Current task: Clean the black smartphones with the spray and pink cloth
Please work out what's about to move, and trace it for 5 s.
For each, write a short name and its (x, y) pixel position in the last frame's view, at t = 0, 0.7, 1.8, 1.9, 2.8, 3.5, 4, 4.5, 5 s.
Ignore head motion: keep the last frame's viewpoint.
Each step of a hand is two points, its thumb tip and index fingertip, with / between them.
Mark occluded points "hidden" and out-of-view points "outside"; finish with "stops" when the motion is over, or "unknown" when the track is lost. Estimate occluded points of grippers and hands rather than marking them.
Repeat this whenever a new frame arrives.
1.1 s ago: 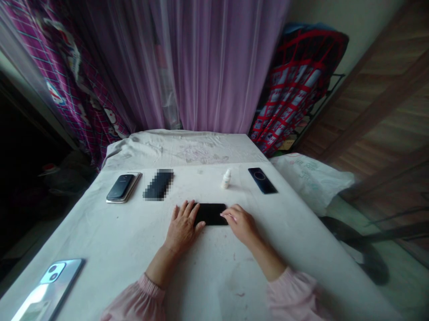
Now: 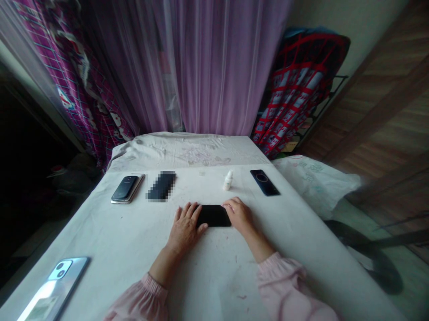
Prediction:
small pink cloth: (225, 205) (226, 206) (210, 201) (209, 195) (210, 214) (206, 214) (205, 221) (205, 202) (226, 216)
left hand: (206, 223)/(201, 206) (206, 224)/(201, 207) (211, 234)/(201, 212) (211, 234)/(201, 212) (210, 244)/(213, 241) (210, 245)/(214, 242) (210, 243)/(214, 243) (209, 246)/(214, 242) (206, 243)/(206, 239)
right hand: (228, 205)/(222, 207) (227, 206)/(222, 208) (211, 199)/(208, 201) (210, 194)/(208, 197) (211, 212)/(208, 215) (207, 212)/(204, 215) (206, 220)/(202, 222) (206, 201)/(202, 203) (221, 205)/(220, 207)

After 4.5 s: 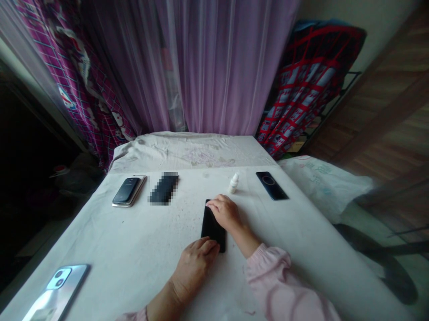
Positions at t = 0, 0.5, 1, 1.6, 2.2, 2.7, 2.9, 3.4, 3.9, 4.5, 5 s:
small pink cloth: (209, 205) (231, 221) (224, 219) (212, 225) (211, 221) (216, 205) (210, 226) (217, 207) (215, 232) (215, 244) (212, 212)
left hand: (213, 253)/(219, 248) (211, 250)/(210, 246) (207, 249)/(207, 235) (213, 252)/(206, 223) (211, 252)/(206, 224) stops
right hand: (210, 205)/(206, 206) (227, 209)/(225, 211) (225, 207)/(220, 204) (219, 229)/(208, 226) (215, 223)/(206, 222) (218, 205)/(211, 205) (215, 228)/(206, 227) (219, 207)/(212, 207) (219, 233)/(210, 233) (220, 246)/(209, 245) (216, 212)/(209, 212)

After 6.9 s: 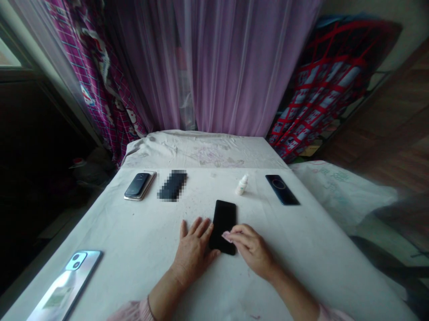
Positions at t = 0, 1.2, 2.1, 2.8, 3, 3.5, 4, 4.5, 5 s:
black smartphone: (223, 226) (216, 214) (215, 214) (219, 220) (221, 223) (222, 225) (222, 228) (215, 223) (215, 222)
small pink cloth: (227, 236) (230, 196) (221, 202) (242, 211) (246, 215) (239, 210) (231, 206) (220, 227) (222, 225)
left hand: (218, 251)/(215, 224) (207, 235)/(211, 222) (207, 235)/(211, 223) (217, 245)/(219, 232) (220, 249)/(214, 226) (221, 252)/(215, 229) (230, 258)/(229, 229) (213, 237)/(210, 217) (212, 238)/(210, 216)
right hand: (233, 237)/(225, 237) (234, 199)/(225, 192) (227, 205)/(215, 201) (248, 215)/(239, 208) (250, 214)/(242, 207) (241, 210)/(235, 208) (235, 206)/(229, 204) (226, 228)/(218, 227) (228, 226)/(220, 224)

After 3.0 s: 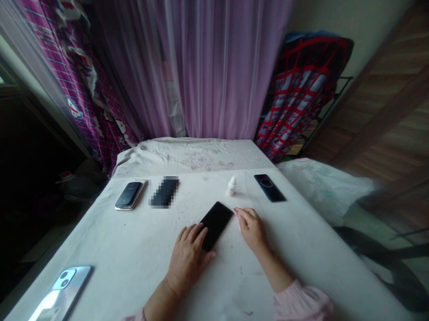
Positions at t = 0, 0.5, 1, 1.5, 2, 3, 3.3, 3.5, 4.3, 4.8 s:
small pink cloth: (237, 216) (231, 211) (222, 208) (213, 230) (215, 227) (220, 218) (217, 220) (224, 214) (222, 215) (219, 214)
left hand: (213, 252)/(207, 229) (215, 255)/(208, 232) (224, 260)/(221, 231) (207, 241)/(203, 221) (206, 242)/(202, 220) (207, 241)/(204, 220) (206, 242)/(203, 221) (207, 242)/(204, 220) (205, 243)/(193, 217) (205, 242)/(195, 219)
right hand: (241, 214)/(233, 208) (232, 211)/(226, 210) (226, 208)/(220, 206) (218, 230)/(211, 230) (220, 227)/(213, 227) (223, 221)/(216, 220) (221, 222)/(214, 220) (228, 216)/(221, 215) (226, 215)/(221, 214) (222, 216)/(217, 215)

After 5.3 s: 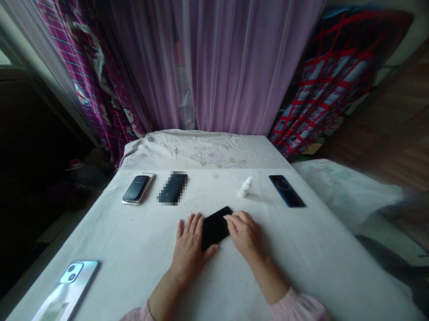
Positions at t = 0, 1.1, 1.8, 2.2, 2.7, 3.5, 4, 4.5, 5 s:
small pink cloth: (227, 218) (222, 216) (227, 209) (219, 212) (229, 208) (218, 212) stops
right hand: (231, 219)/(224, 218) (225, 218)/(219, 216) (229, 210)/(224, 210) (221, 214)/(215, 214) (230, 209)/(225, 210) (222, 214)/(216, 213) (227, 214)/(219, 211) stops

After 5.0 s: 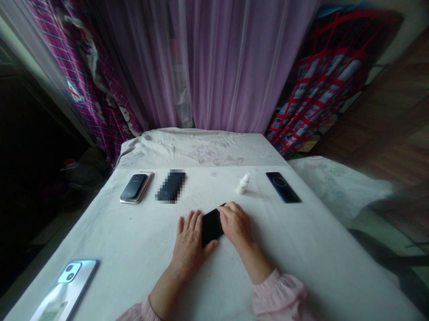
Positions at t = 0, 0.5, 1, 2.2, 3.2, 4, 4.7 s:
black smartphone: (212, 225) (214, 225) (216, 223) (215, 219) (220, 221) (222, 224) (225, 223)
small pink cloth: (220, 209) (225, 207) (230, 207) (224, 212) (228, 205) (251, 224) (222, 237)
left hand: (214, 240)/(204, 214) (214, 240)/(203, 215) (215, 240)/(204, 215) (219, 239)/(204, 210) (218, 242)/(208, 209) (220, 250)/(213, 218) (214, 245)/(207, 219)
right hand: (224, 211)/(218, 209) (228, 208)/(222, 206) (234, 209)/(228, 208) (227, 214)/(220, 214) (228, 202)/(222, 201) (248, 214)/(241, 211) (228, 239)/(220, 239)

